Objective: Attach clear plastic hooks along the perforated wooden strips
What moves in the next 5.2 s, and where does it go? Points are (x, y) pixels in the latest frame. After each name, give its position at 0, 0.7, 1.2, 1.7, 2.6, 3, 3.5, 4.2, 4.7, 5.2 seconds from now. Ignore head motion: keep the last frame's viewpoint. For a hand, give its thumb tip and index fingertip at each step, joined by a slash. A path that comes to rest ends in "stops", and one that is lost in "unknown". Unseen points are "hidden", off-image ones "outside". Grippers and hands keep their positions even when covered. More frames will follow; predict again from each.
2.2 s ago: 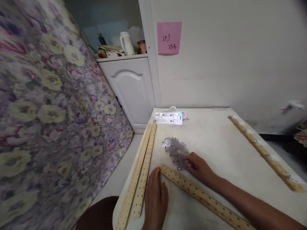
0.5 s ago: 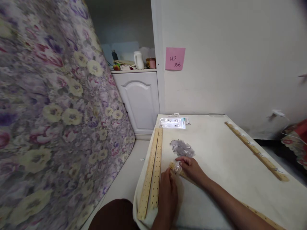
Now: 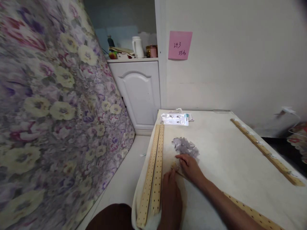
perforated wooden strip: (230, 199) (230, 199) (230, 199) (230, 199) (214, 193) (201, 189) (199, 192) stops
clear plastic hook: (177, 165) (175, 166) (175, 167) (175, 165) (171, 156) stops
clear plastic hook: hidden hidden hidden hidden hidden hidden hidden (196, 159) (201, 162) (202, 153)
left hand: (174, 185)/(175, 170) (172, 184)/(176, 170) (172, 184)/(175, 170) (174, 185)/(175, 171) (175, 184)/(177, 177) (177, 184)/(179, 177) (178, 184)/(181, 178) stops
right hand: (181, 160)/(176, 157) (181, 161)/(175, 158) (178, 164)/(175, 158) (179, 162)/(175, 160) (233, 212)/(228, 203) (215, 208)/(214, 202) (210, 202)/(211, 198) (199, 161)/(202, 162) (204, 160)/(205, 160) (204, 159)/(207, 158)

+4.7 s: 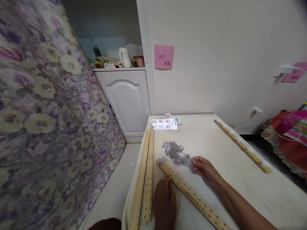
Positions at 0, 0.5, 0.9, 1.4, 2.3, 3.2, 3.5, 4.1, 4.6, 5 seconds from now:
clear plastic hook: (190, 164) (191, 155) (180, 171) (177, 180) (172, 174) (170, 171) stops
left hand: (170, 187)/(172, 182) (170, 187)/(172, 183) (177, 187)/(177, 182) (176, 185)/(176, 182) (170, 187)/(167, 178) (167, 191)/(169, 177) (166, 191)/(169, 176) (167, 188)/(168, 174) stops
right hand: (192, 161)/(194, 162) (192, 160)/(195, 160) (187, 175)/(189, 175) (189, 185)/(185, 187) (177, 172)/(173, 167) (176, 168)/(171, 163) stops

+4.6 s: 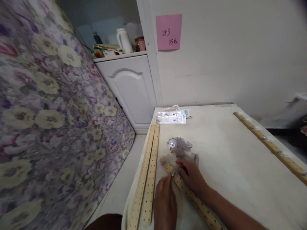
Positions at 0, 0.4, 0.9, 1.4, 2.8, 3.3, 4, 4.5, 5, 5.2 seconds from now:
left hand: (170, 190)/(172, 176) (170, 191)/(172, 176) (170, 190)/(172, 176) (170, 191)/(173, 176) (172, 190)/(173, 177) (172, 190)/(173, 178) (172, 190)/(172, 177) (173, 190)/(175, 182) (173, 192)/(178, 187) (173, 192)/(178, 188)
right hand: (181, 169)/(176, 162) (181, 169)/(176, 163) (178, 170)/(176, 163) (178, 170)/(176, 162) (180, 169)/(178, 165) (178, 171)/(178, 166) (180, 168)/(179, 166) (186, 167)/(183, 168) (204, 162)/(195, 155) (206, 163)/(200, 158)

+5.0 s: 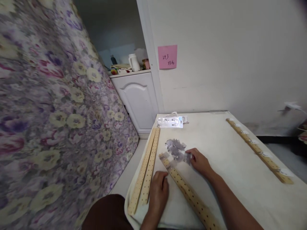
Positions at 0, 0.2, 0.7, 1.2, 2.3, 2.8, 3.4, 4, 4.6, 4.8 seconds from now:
clear plastic hook: (188, 157) (188, 159) (189, 166) (183, 176) (180, 178) (179, 176) stops
left hand: (166, 179)/(170, 176) (166, 179)/(170, 177) (166, 180)/(170, 179) (180, 180)/(182, 177) (180, 184)/(176, 179) (173, 188)/(175, 179) (172, 192)/(177, 179) stops
right hand: (194, 159)/(187, 153) (195, 159)/(191, 156) (193, 165)/(194, 166) (190, 175)/(189, 173) (185, 181)/(181, 175) (184, 176)/(178, 170) stops

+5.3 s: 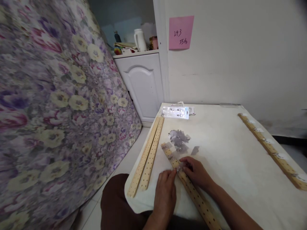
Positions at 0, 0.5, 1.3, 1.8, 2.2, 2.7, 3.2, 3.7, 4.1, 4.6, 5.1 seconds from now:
clear plastic hook: (195, 151) (195, 151) (195, 151) (195, 151) (195, 150) (192, 149) (190, 150) (197, 151) (203, 170) (194, 198) (194, 201)
left hand: (170, 184)/(178, 170) (171, 183)/(178, 171) (171, 184)/(178, 171) (171, 184)/(177, 171) (172, 181)/(175, 170) (173, 182)/(176, 171) (173, 182)/(176, 171) (173, 181)/(176, 172) (183, 189)/(184, 182) (198, 209)/(189, 181) (192, 207)/(191, 196)
right hand: (185, 168)/(180, 162) (183, 167)/(181, 162) (180, 168)/(180, 164) (183, 163)/(183, 160) (200, 154)/(199, 151) (197, 152)/(196, 151) (196, 152)/(194, 148) (200, 155)/(200, 156) (205, 176)/(205, 174) (206, 205)/(197, 196) (205, 208)/(200, 207)

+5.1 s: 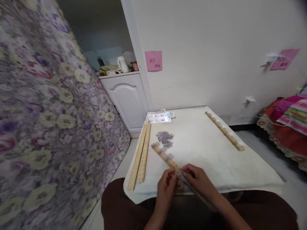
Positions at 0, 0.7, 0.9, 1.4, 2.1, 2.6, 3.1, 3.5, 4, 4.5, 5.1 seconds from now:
clear plastic hook: (178, 173) (180, 173) (180, 173) (177, 165) (175, 165) stops
left hand: (176, 175)/(176, 171) (178, 177)/(175, 170) (179, 177)/(175, 171) (171, 179)/(174, 176) (169, 183)/(175, 171) stops
right hand: (184, 174)/(182, 175) (184, 173)/(181, 167) (184, 172)/(183, 169) (182, 164)/(180, 162) (179, 163)/(176, 162) (180, 163)/(177, 162) (180, 163)/(176, 162) (180, 164)/(177, 162) (180, 164)/(177, 162) (178, 163)/(177, 163) (178, 166)/(177, 164)

